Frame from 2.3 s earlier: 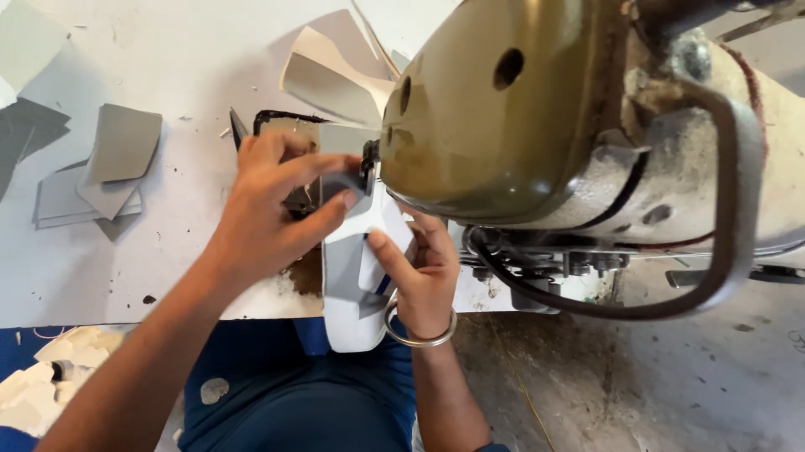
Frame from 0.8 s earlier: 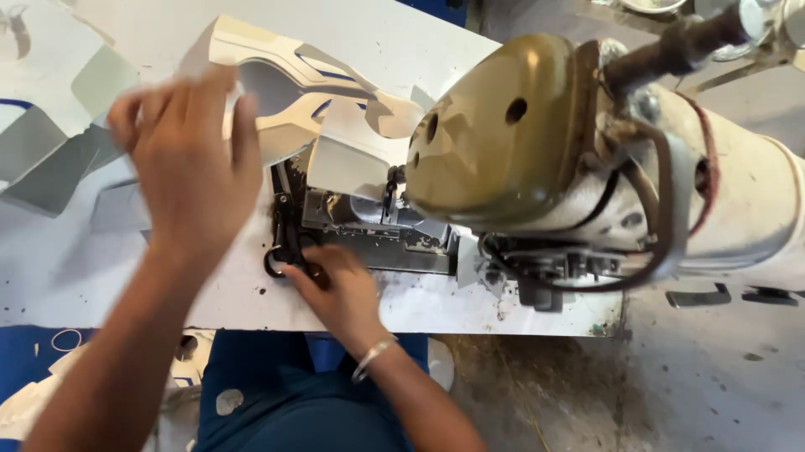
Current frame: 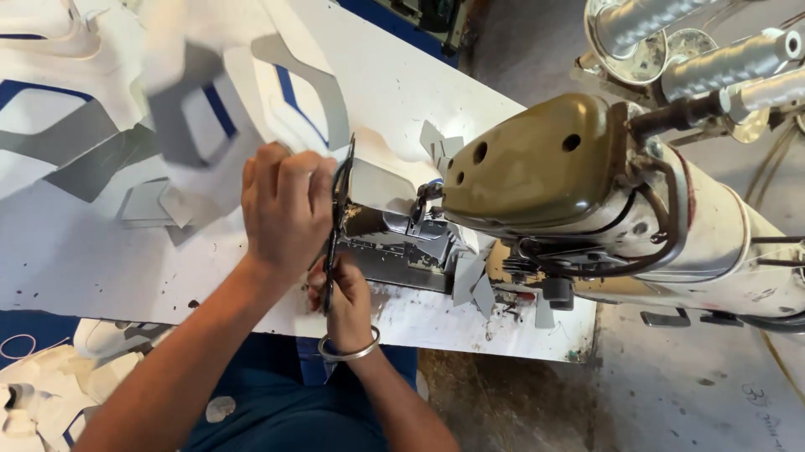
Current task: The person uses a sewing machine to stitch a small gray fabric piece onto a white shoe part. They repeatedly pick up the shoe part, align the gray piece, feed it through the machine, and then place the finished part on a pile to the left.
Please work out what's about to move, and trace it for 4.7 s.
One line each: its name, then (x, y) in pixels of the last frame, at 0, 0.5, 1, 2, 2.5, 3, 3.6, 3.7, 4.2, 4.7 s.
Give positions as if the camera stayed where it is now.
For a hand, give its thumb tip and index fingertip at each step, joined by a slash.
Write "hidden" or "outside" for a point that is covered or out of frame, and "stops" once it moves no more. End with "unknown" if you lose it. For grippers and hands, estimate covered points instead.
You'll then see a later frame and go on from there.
black scissors: (337, 226) (326, 238) (304, 229) stops
white shoe upper: (258, 100) (348, 30) hidden hidden hidden hidden hidden hidden hidden hidden
white shoe upper: hidden hidden hidden outside (326, 382) (339, 406) (359, 445) outside outside outside
small gray fabric piece: hidden hidden (211, 164) (372, 354) (455, 330) (370, 361) (344, 384) (346, 394) (359, 443) (409, 439)
left hand: (328, 166)/(318, 165) (283, 95)/(272, 58) (210, 178)/(191, 160) outside (285, 362)/(275, 324) (309, 376)/(313, 344) (330, 410)/(335, 384) (331, 416)/(335, 385) outside/(347, 430) (396, 442)/(396, 402)
right hand: (319, 273)/(319, 276) (312, 271)/(327, 278) (321, 303)/(330, 295) (374, 358)/(372, 356) (455, 340)/(452, 335) (376, 376)/(379, 367) (353, 402)/(356, 379) (355, 410)/(359, 385) outside/(377, 434) (408, 447)/(424, 434)

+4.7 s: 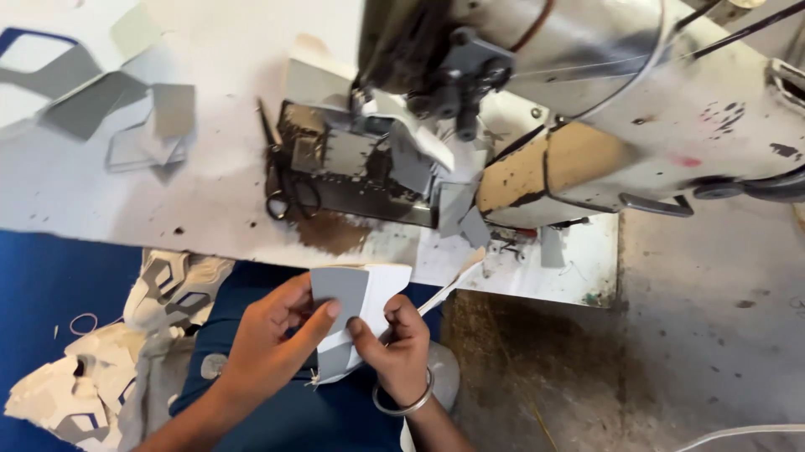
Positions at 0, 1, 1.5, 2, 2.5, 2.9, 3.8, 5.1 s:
black scissors: (278, 166) (278, 166) (278, 166) (278, 166) (278, 166) (278, 166) (277, 165) (282, 133)
white shoe upper: (361, 320) (337, 163) (332, 144) (337, 137) (342, 123) (360, 97) (359, 64) (359, 64)
small gray fabric piece: (338, 295) (326, 110) (325, 92) (332, 75) (336, 60) (329, 60) (319, 49) (319, 49)
left hand: (329, 303)/(336, 271) (337, 134)/(346, 110) (326, 124)/(338, 98) (331, 123)/(341, 92) (347, 83)/(375, 69) (346, 101)/(347, 56) (244, 12)/outside (175, 39)/outside
right hand: (353, 324)/(371, 314) (348, 173)/(364, 152) (344, 162)/(368, 146) (352, 161)/(379, 138) (359, 134)/(379, 115) (382, 130)/(403, 111) (263, 170)/(287, 153) (274, 172)/(296, 165)

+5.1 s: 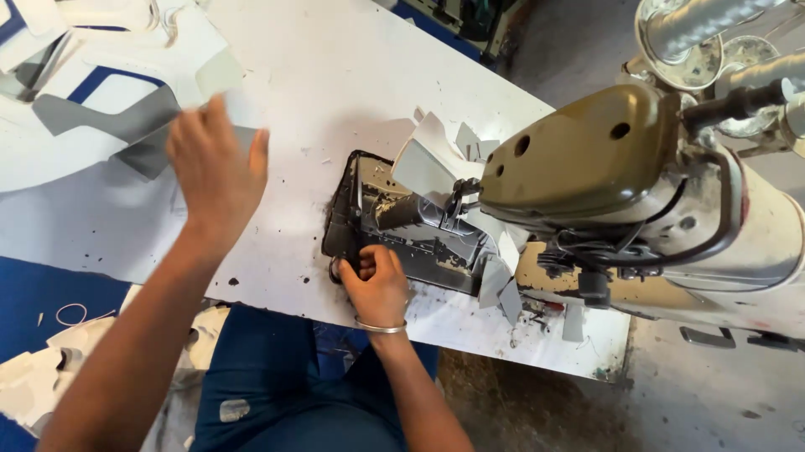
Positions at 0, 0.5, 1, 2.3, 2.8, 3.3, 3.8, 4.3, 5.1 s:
white shoe upper: hidden hidden outside (356, 368) (356, 377) (369, 385) (407, 405) (436, 291) (432, 257)
small gray fabric piece: hidden (321, 219) (389, 330) (373, 333) (352, 326) (355, 342) (381, 369) (416, 247) (420, 215)
left hand: (264, 136)/(218, 100) (305, 231)/(303, 223) (49, 48)/outside (339, 352)/(346, 325) (337, 356)/(349, 342) (345, 372)/(356, 358) (385, 378)/(381, 339) (426, 266)/(441, 238) (416, 247)/(425, 216)
right hand: (341, 263)/(361, 256) (352, 288)/(376, 260) (388, 334)/(385, 328) (380, 351)/(384, 343) (360, 354)/(367, 335) (368, 370)/(378, 352) (383, 396)/(405, 383) (421, 290)/(439, 266) (426, 273)/(457, 248)

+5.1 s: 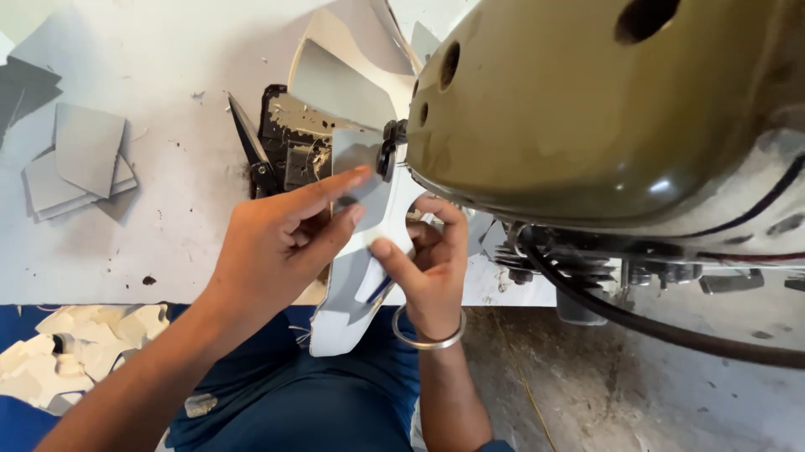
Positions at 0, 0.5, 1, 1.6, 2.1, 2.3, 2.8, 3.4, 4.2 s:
black scissors: (255, 157) (255, 157) (255, 157) (255, 157) (289, 204) (329, 264) (299, 206) (293, 174) (293, 174)
white shoe upper: (355, 69) (355, 69) (355, 69) (355, 69) (255, 45) outside outside hidden hidden
white shoe upper: (367, 239) (379, 223) (386, 173) (361, 112) (398, 102) stops
small gray fabric piece: (337, 85) (337, 85) (337, 85) (337, 85) (247, 99) (243, 89) hidden hidden hidden
small gray fabric piece: (358, 169) (364, 142) (335, 142) (338, 125) (345, 103) stops
small gray fabric piece: (88, 148) (88, 148) (88, 148) (88, 148) (88, 148) (88, 148) (93, 148) (99, 148) (255, 207)
left hand: (353, 220)/(359, 172) (366, 170)/(393, 117) (367, 189)/(360, 123) (364, 161)/(337, 93) (276, 43)/outside (267, 53)/outside (184, 39)/outside (99, 167)/(30, 135) (215, 227)/(220, 223)
right hand: (380, 246)/(419, 204) (402, 222)/(418, 190) (425, 194)/(445, 161) (463, 191)/(482, 167) (288, 247)/(313, 228) (299, 276)/(324, 287) (278, 233)/(278, 236) (270, 258)/(290, 244) (268, 290)/(268, 250)

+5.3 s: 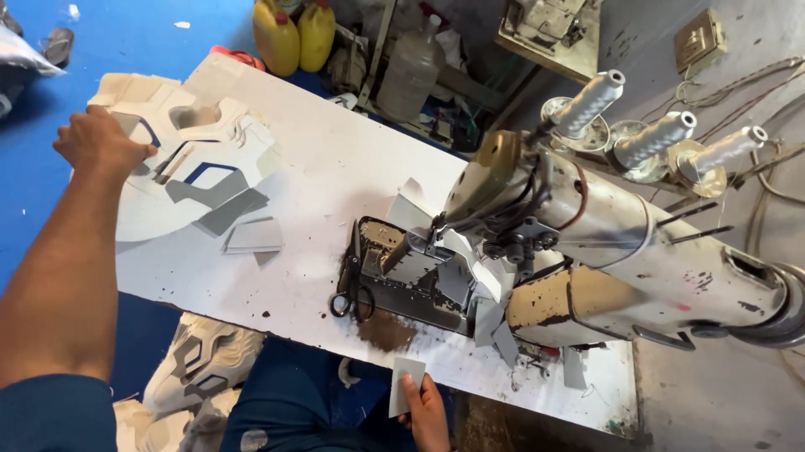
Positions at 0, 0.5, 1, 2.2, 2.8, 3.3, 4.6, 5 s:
white shoe upper: (145, 138) (174, 105) (350, 332) (346, 340) (354, 361) (390, 375) (417, 252) (421, 246)
small gray fabric piece: (406, 387) (415, 387) (478, 374) (347, 328) (352, 345) (373, 365) (411, 237) (415, 226)
left hand: (158, 155)/(103, 124) (182, 143)/(150, 96) (296, 336)/(291, 318) (332, 354)/(340, 347) (337, 368)/(345, 367) (373, 365)/(367, 322) (406, 265)/(413, 244) (411, 243)/(416, 221)
right hand: (409, 375)/(400, 373) (418, 382)/(412, 379) (472, 383)/(472, 376) (354, 346)/(381, 324) (360, 379)/(370, 367) (377, 407)/(388, 387) (416, 283)/(437, 270) (427, 278)/(437, 266)

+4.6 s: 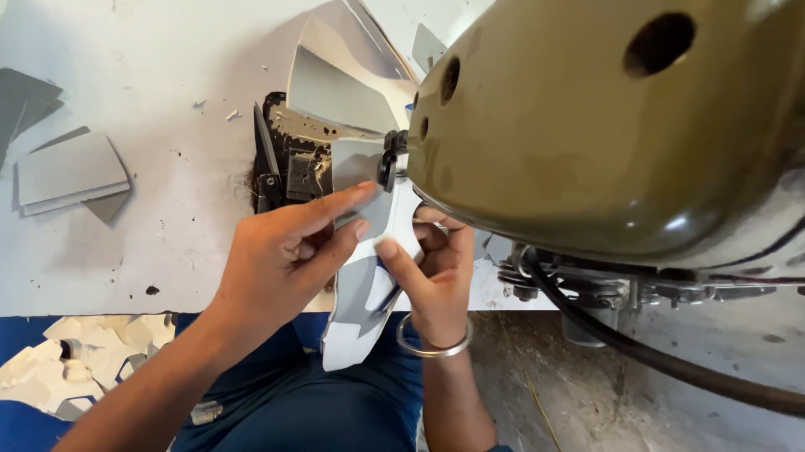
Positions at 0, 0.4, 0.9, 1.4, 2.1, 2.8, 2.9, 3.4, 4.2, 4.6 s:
black scissors: (268, 169) (268, 169) (268, 169) (268, 169) (290, 213) (300, 181) (296, 174) (280, 188) (250, 205) (250, 205)
white shoe upper: (350, 75) (350, 75) (350, 75) (350, 75) (249, 22) outside outside outside hidden hidden
white shoe upper: (371, 251) (377, 234) (392, 186) (365, 120) (359, 111) stops
small gray fabric piece: (333, 94) (333, 94) (333, 94) (333, 94) (247, 103) (245, 26) (245, 11) outside hidden hidden
small gray fabric piece: (358, 182) (362, 158) (345, 149) (334, 131) (325, 121) stops
left hand: (360, 239)/(368, 193) (362, 192)/(364, 144) (367, 205)/(371, 140) (366, 176)/(351, 109) (277, 62)/outside (216, 89)/outside (219, 89)/outside outside (74, 170)/(22, 140) (81, 163)/(34, 146)
right hand: (387, 248)/(421, 214) (405, 237)/(421, 206) (448, 203)/(473, 167) (473, 196)/(488, 172) (293, 271)/(315, 253) (275, 245)/(273, 246) (271, 236)/(267, 235) (267, 229)/(286, 236) (282, 301)/(295, 292) (272, 321)/(284, 310)

